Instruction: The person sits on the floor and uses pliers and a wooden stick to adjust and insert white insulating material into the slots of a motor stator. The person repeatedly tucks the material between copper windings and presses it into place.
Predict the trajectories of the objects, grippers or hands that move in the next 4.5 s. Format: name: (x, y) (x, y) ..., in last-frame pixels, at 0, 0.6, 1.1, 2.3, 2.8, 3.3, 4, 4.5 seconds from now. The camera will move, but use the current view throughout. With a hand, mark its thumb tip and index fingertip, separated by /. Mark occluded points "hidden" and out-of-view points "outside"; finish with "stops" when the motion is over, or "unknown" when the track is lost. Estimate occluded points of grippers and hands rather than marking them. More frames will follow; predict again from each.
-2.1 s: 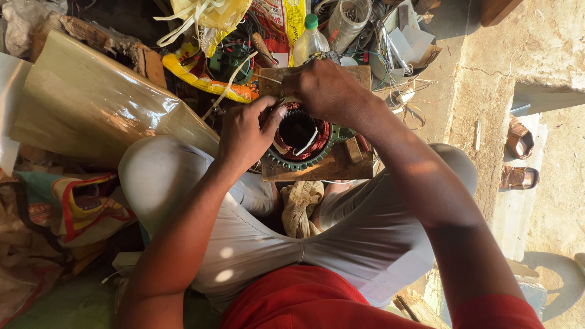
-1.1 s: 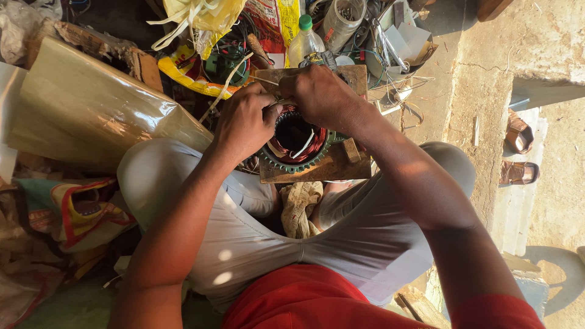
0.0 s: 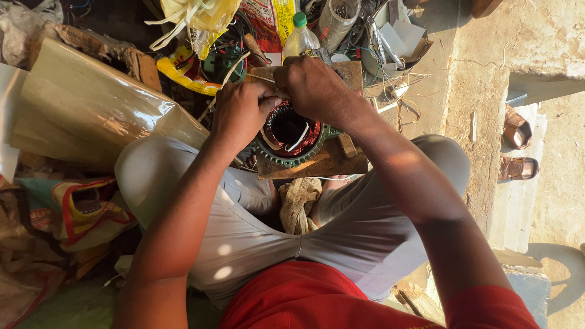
white insulating paper strip: (277, 95) (262, 101) (268, 104) (274, 93) (273, 94) (272, 94) (278, 97) (281, 99)
left hand: (281, 99)/(272, 98) (262, 107)/(255, 108) (268, 109)/(264, 108) (270, 99)/(263, 94) (271, 99)/(264, 95) (284, 99)/(268, 93) (279, 115)/(274, 94) (277, 113)/(275, 96)
right hand: (284, 94)/(281, 84) (268, 101)/(264, 94) (278, 105)/(273, 102) (285, 89)/(286, 85) (283, 92)/(284, 85) (281, 97)/(283, 85) (289, 97)/(292, 95) (294, 101)/(295, 99)

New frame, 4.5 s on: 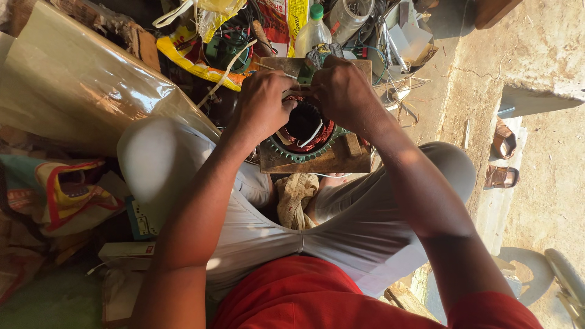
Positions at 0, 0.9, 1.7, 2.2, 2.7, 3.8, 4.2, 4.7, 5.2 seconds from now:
white insulating paper strip: (300, 90) (304, 88) (295, 87) (287, 88) (289, 88) (292, 87) (295, 87) (303, 84) (305, 83)
left hand: (294, 105)/(293, 87) (292, 103)/(294, 81) (287, 92)/(285, 91) (288, 97)/(283, 85) (280, 137)/(289, 133) (290, 95)/(284, 89) (291, 96)/(283, 95) (295, 92)/(293, 81) (297, 88)/(294, 83)
right hand: (314, 93)/(315, 91) (312, 85)/(313, 77) (302, 84)/(302, 82) (301, 86)/(299, 83) (302, 88)/(304, 80) (298, 87)/(288, 75) (300, 86)/(300, 77) (316, 83)/(312, 66) (311, 87)/(313, 76)

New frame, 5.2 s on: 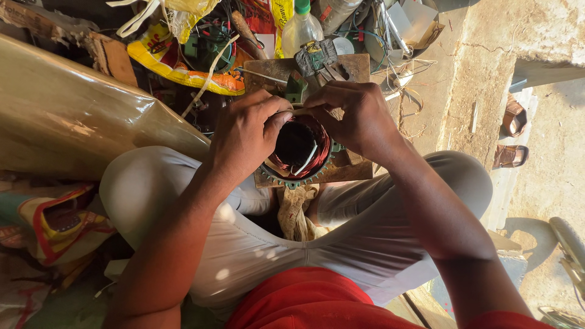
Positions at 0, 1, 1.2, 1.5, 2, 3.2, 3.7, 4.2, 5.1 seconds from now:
left hand: (289, 116)/(286, 109) (280, 123)/(287, 107) (277, 122)/(289, 108) (290, 127)/(289, 112) (286, 128)/(290, 110) (292, 114)/(295, 110) (288, 111)/(291, 110) (284, 112)/(292, 105) (286, 120)/(287, 111)
right hand: (306, 115)/(308, 103) (309, 125)/(311, 115) (309, 129)/(308, 119) (311, 127)/(307, 116) (310, 123)/(304, 114) (316, 121)/(313, 115) (305, 122)/(301, 114) (304, 122)/(305, 117) (301, 125)/(298, 114)

